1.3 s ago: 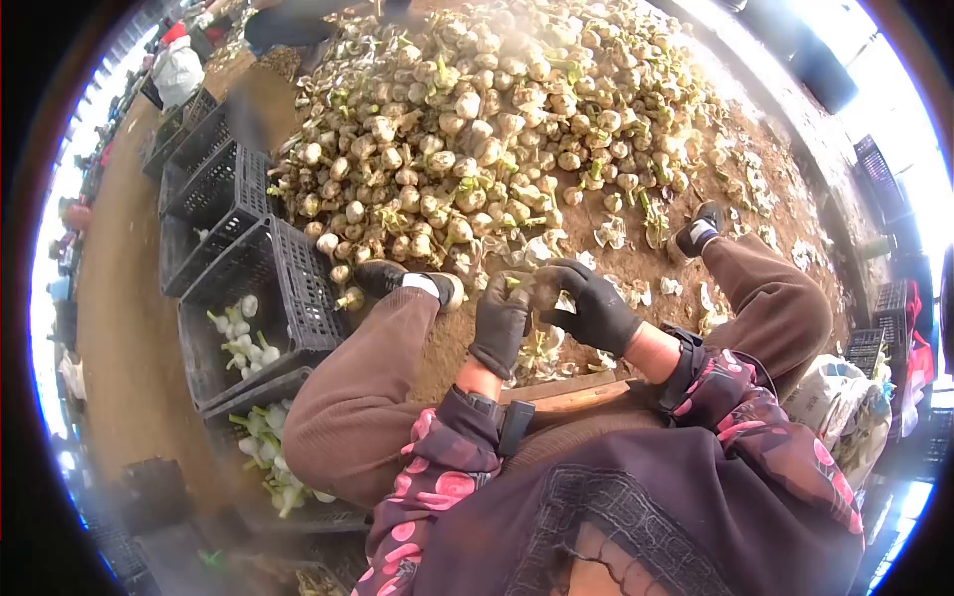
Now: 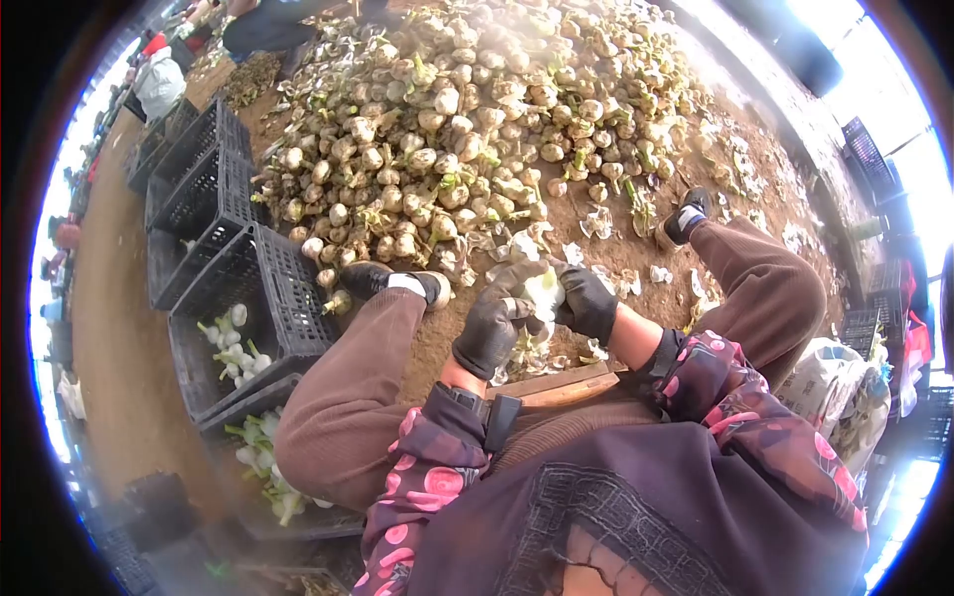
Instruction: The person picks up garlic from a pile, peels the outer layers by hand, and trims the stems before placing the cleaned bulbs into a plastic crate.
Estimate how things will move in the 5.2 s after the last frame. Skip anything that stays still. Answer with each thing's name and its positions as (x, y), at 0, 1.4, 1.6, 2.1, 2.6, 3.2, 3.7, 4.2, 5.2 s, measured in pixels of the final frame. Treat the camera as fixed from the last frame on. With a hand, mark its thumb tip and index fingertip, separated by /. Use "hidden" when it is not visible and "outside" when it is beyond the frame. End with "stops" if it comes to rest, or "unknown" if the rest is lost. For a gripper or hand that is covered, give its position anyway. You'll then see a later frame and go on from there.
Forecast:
garlic bulb: (543, 289) (555, 296) (529, 297) (373, 301) (264, 305) stops
garlic bulb: (598, 191) (598, 191) (598, 191) (593, 176) (481, 228) (484, 268) (487, 266) (491, 249) (511, 265)
left hand: (525, 306)/(540, 269) (547, 321)/(556, 279) (532, 310)/(543, 284) (353, 268)/(353, 260) (485, 276)/(485, 258) (503, 271)/(500, 256) (501, 275)/(492, 246) (500, 274)/(501, 263) (485, 292)/(492, 272)
right hand: (537, 303)/(527, 275) (547, 257)/(547, 269) (554, 278)/(552, 277) (597, 192)/(603, 184) (497, 254)/(493, 247) (513, 281)/(508, 246) (513, 277)/(515, 246) (519, 260)/(519, 228) (542, 241)/(518, 249)

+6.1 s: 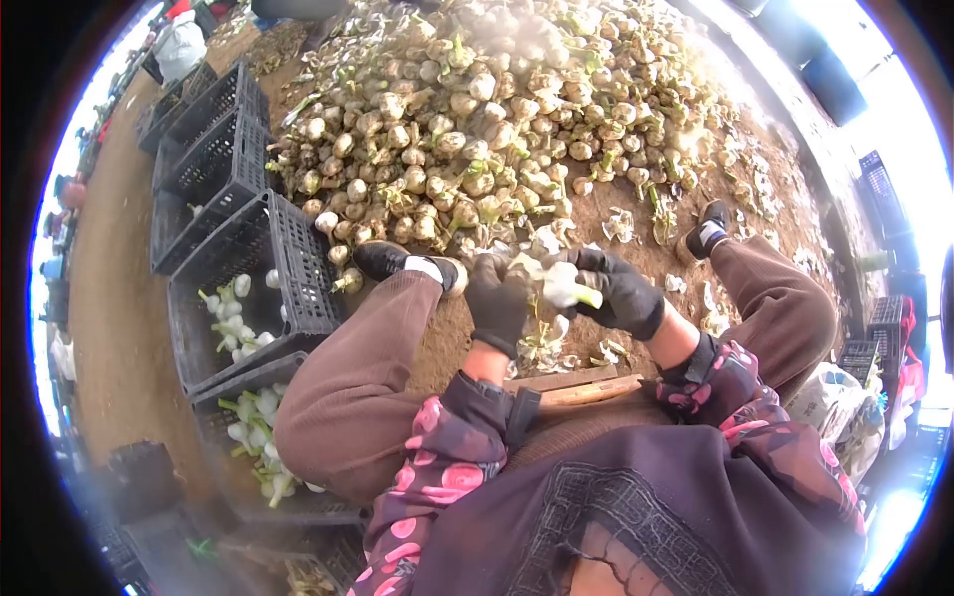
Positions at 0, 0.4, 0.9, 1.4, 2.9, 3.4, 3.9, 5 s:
garlic bulb: (560, 285) (565, 256) (556, 270) (557, 276) hidden hidden hidden hidden
left hand: (521, 269)/(517, 260) (506, 290)/(504, 278) (551, 290)/(548, 250) (554, 298)/(553, 258) (418, 248)/(408, 232) (460, 247)/(460, 237) (545, 272)/(543, 253) (538, 272)/(537, 237)
right hand: (585, 278)/(551, 262) (574, 269)/(567, 243) (567, 271)/(559, 251) (578, 267)/(580, 270) (496, 290)/(479, 266) (598, 275)/(589, 260) (552, 240)/(555, 238) (566, 261)/(562, 245)

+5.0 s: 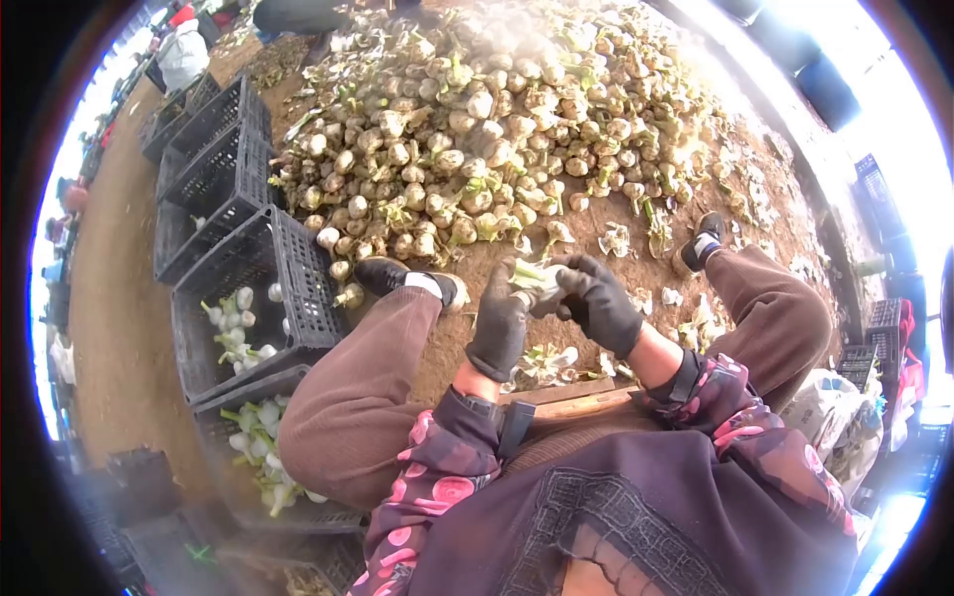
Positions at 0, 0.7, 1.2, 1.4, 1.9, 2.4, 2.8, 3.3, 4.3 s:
garlic bulb: (543, 286) (575, 308) (544, 292) (545, 293) (560, 299) hidden hidden hidden hidden
garlic bulb: hidden hidden hidden hidden hidden (530, 275) (543, 270) (574, 272) (549, 285)
left hand: (531, 289)/(531, 255) (540, 338)/(535, 317) (547, 307)/(540, 275) (544, 314)/(537, 279) (541, 323)/(556, 280) (399, 260)/(394, 243) (532, 287)/(529, 276) (532, 287)/(542, 293) (528, 291)/(520, 267)
right hand: (559, 278)/(555, 262) (587, 269)/(565, 279) (562, 283)/(564, 281) (558, 299)/(572, 295) (549, 313)/(549, 301) (548, 295)/(546, 272) (559, 255)/(544, 249) (569, 295)/(564, 252) (554, 291)/(550, 273)

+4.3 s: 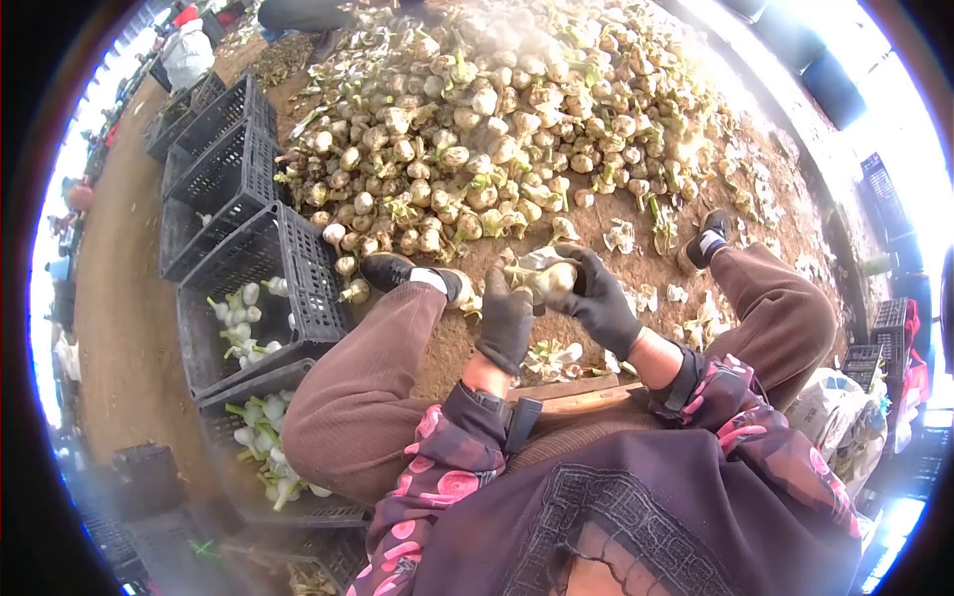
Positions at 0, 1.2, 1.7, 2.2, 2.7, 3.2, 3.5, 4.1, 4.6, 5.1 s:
garlic bulb: (553, 280) (540, 277) (552, 290) (538, 292) (312, 295) (263, 276) stops
garlic bulb: (563, 228) (563, 228) (563, 228) (563, 228) (563, 228) (563, 228) (563, 228) (533, 272) (553, 267) (557, 271)
left hand: (531, 285)/(523, 262) (556, 299)/(542, 262) (560, 319)/(564, 275) (539, 300)/(541, 279) (357, 286)/(345, 280) (442, 267)/(443, 253) (478, 269)/(477, 256) (522, 275)/(519, 262) (531, 283)/(535, 259) (530, 279)/(518, 253)
right hand: (557, 286)/(553, 268) (563, 271)/(561, 263) (598, 254)/(588, 260) (584, 258)/(574, 257) (554, 277)/(560, 269) (553, 291)/(547, 276) (616, 268)/(616, 256) (530, 270)/(523, 251) (548, 292)/(555, 250) (560, 262)/(552, 258)

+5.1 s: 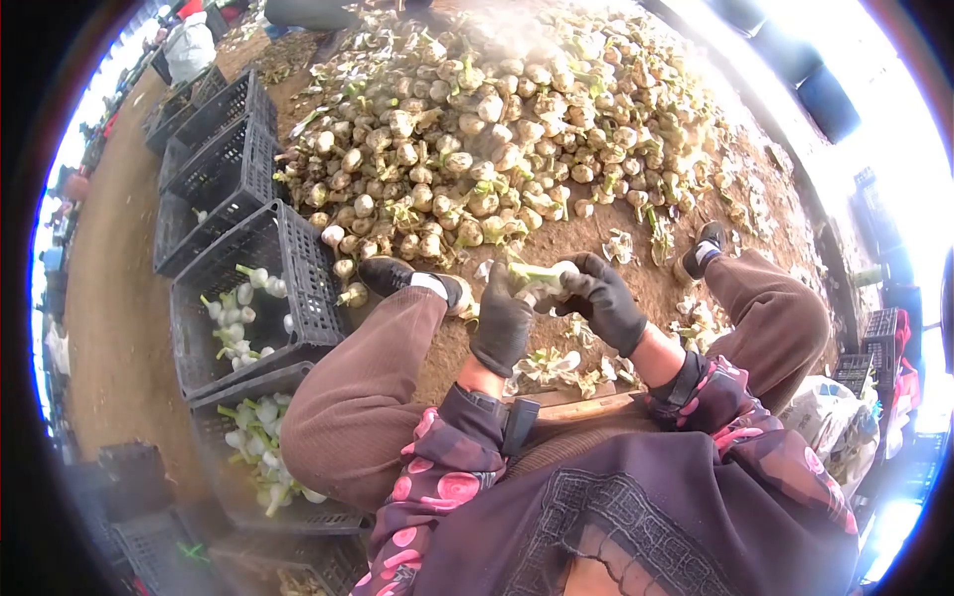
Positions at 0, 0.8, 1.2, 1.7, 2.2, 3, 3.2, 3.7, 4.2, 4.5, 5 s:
garlic bulb: (560, 279) (574, 280) (553, 287) (559, 293) (560, 310) (419, 259) (471, 268) (263, 286) hidden hidden hidden
garlic bulb with thick green stem: hidden hidden hidden hidden hidden hidden hidden hidden (518, 163) (503, 244) (541, 271)
left hand: (538, 286)/(526, 260) (541, 318)/(524, 280) (562, 305)/(555, 277) (559, 318)/(564, 283) (561, 321)/(569, 279) (421, 263)/(413, 243) (460, 268)/(460, 246) (340, 264)/(329, 264) (458, 256)/(450, 241) (488, 257)/(483, 249) (511, 271)/(523, 272)
right hand: (569, 269)/(560, 265) (593, 261)/(571, 261) (572, 287)/(579, 280) (582, 282)/(587, 288) (628, 235)/(615, 240) (520, 247)/(522, 249) (469, 244)/(462, 237) (521, 235)/(523, 223) (505, 166)/(521, 169) (504, 232)/(503, 228) (542, 303)/(541, 245)

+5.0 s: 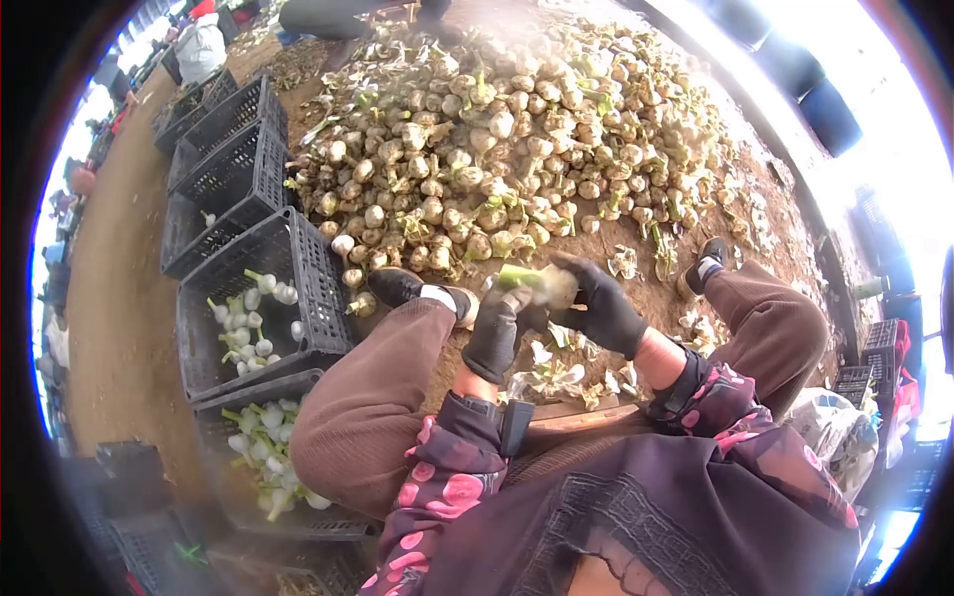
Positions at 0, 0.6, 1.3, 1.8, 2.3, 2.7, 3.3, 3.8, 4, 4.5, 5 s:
garlic bulb with thick green stem: (552, 286) (563, 297) (571, 290) (557, 281) hidden hidden hidden hidden hidden hidden hidden
garlic bulb: hidden hidden hidden hidden hidden hidden (531, 304) (545, 292) (553, 298) (527, 299) (529, 298)
left hand: (523, 285)/(535, 287) (551, 309)/(557, 271) (565, 311)/(560, 282) (550, 314)/(541, 292) (466, 295)/(464, 282) (431, 284)/(408, 265) (497, 297)/(491, 290) (547, 319)/(549, 309) (550, 321)/(534, 301) (544, 312)/(516, 302) (541, 313)/(514, 294)
right hand: (552, 317)/(553, 261) (579, 261)/(559, 266) (590, 274)/(575, 272) (578, 290)/(585, 293) (556, 301)/(562, 272) (470, 367)/(461, 333) (533, 330)/(533, 292) (590, 302)/(597, 294) (566, 303)/(558, 271) (548, 311)/(558, 297) (555, 290)/(563, 293)

